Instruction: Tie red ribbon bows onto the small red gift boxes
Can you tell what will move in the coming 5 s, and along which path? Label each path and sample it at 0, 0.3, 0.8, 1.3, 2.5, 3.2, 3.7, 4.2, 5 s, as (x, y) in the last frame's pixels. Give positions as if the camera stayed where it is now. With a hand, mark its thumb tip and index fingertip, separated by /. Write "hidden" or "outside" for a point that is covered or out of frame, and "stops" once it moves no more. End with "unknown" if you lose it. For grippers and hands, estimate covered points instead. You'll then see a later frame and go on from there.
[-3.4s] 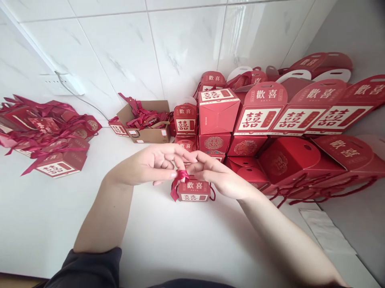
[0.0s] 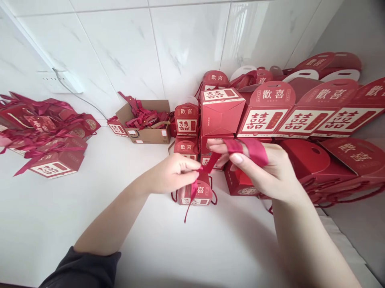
red satin ribbon: (212, 162) (194, 154) (201, 161) (210, 175) (197, 211) (200, 172) (213, 180) (225, 184) (213, 178)
left hand: (202, 174)/(208, 182) (196, 159)/(208, 152) (203, 167)/(203, 167) (210, 193)/(221, 196) (206, 201)/(194, 216) (193, 186)/(200, 192) (161, 150)/(161, 166) (220, 179)/(216, 183) (202, 188)/(211, 195)
right hand: (231, 159)/(214, 154) (211, 159)/(215, 171) (217, 171)/(205, 175) (211, 158)/(205, 167) (211, 170)/(208, 188) (214, 209)/(233, 216) (250, 158)/(260, 167) (233, 174)/(236, 179) (243, 161)/(230, 161)

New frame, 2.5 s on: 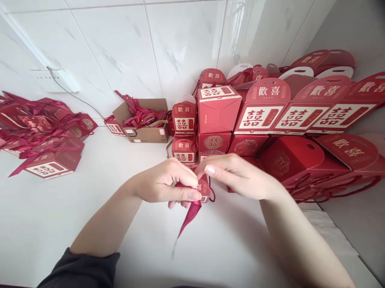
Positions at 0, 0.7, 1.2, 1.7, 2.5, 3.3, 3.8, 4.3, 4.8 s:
red satin ribbon: (194, 208) (196, 169) (210, 178) (222, 180) (210, 175) (212, 171) (207, 194) (195, 197) (201, 218)
left hand: (203, 197)/(191, 213) (188, 183)/(197, 189) (158, 148)/(158, 164) (217, 175)/(213, 180) (199, 185)/(208, 192) (210, 179)/(216, 195) outside/(193, 281) (156, 129)/(176, 168) (204, 188)/(196, 215)
right hand: (207, 167)/(205, 186) (210, 206)/(230, 212) (247, 156)/(257, 164) (229, 170)/(233, 175) (239, 158)/(227, 158) (244, 151)/(228, 144) (231, 144)/(222, 141) (236, 178)/(228, 170) (197, 170)/(181, 168)

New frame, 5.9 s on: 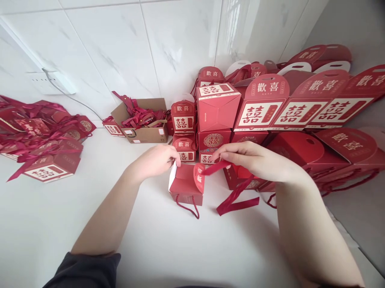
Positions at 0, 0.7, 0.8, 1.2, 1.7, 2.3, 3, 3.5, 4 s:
red satin ribbon: (232, 197) (213, 200) (213, 200) (213, 200) (213, 201) (214, 201) (211, 201) (214, 197) (212, 206)
left hand: (171, 161)/(180, 169) (188, 166)/(189, 174) (190, 167)/(190, 175) (189, 172)/(193, 174) (190, 202)/(196, 181) (191, 197)/(198, 176) (191, 168)/(188, 173) (193, 180)/(196, 174) (181, 182)/(196, 177)
right hand: (222, 154)/(216, 164) (212, 159)/(211, 161) (214, 157)/(213, 161) (214, 159)/(212, 164) (216, 161)/(213, 166) (215, 162)/(211, 166) (208, 165)/(206, 169) (208, 178)/(207, 181) (217, 193)/(217, 194)

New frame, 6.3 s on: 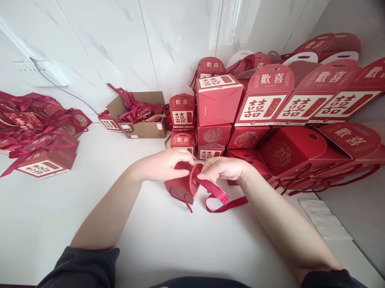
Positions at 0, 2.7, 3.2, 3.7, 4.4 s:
small red gift box: (183, 184) (181, 184) (180, 184) (181, 186) (180, 193)
red satin ribbon: (215, 192) (197, 180) (206, 189) (222, 189) (200, 161)
left hand: (189, 172)/(196, 173) (154, 149)/(151, 156) (173, 171)/(174, 163) (175, 178)/(165, 178) (157, 172)/(154, 176)
right hand: (197, 179)/(213, 184) (189, 158)/(186, 159) (198, 177)/(210, 181) (196, 180)/(203, 184) (218, 137)/(226, 141)

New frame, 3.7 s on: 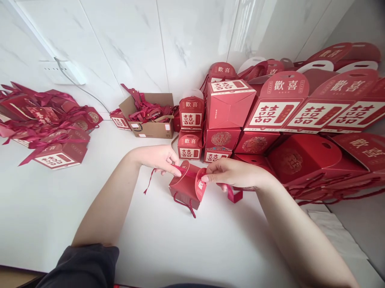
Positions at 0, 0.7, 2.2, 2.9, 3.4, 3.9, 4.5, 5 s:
red satin ribbon: (230, 192) (211, 162) (189, 136) (196, 141) (195, 142) (196, 143) (195, 146) (212, 137)
left hand: (182, 177)/(173, 177) (168, 169)/(164, 173) (198, 103)/(194, 111) (208, 113)/(201, 118) (209, 107)/(214, 114) (209, 105)/(217, 106) (210, 105)/(217, 111) (183, 201)/(211, 167)
right hand: (203, 181)/(210, 185) (230, 139)/(236, 144) (193, 124)/(199, 133) (210, 118)/(207, 130) (210, 119)/(207, 134) (210, 120)/(208, 134) (202, 125)/(199, 132) (233, 113)/(232, 126)

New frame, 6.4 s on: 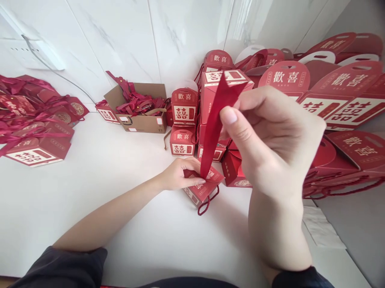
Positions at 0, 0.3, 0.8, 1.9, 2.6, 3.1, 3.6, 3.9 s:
small red gift box: (203, 186) (201, 187) (200, 190) (200, 192) (199, 192) (198, 192) (195, 198) (195, 202)
red satin ribbon: (215, 124) (226, 125) (195, 158) (206, 167) (194, 183) (174, 191) (171, 200) (166, 202)
left hand: (204, 183)/(209, 179) (203, 183)/(206, 179) (200, 188)/(203, 186) (202, 186)/(202, 186) (204, 177)/(194, 181) (203, 180)/(199, 185) (199, 192)/(186, 192) (197, 193)/(182, 198)
right hand: (229, 110)/(225, 127) (249, 102)/(245, 121) (206, 137)/(201, 135) (215, 158)/(220, 161) (180, 199)/(182, 211) (136, 219)/(138, 230) (197, 172)/(194, 177) (197, 189)/(205, 190)

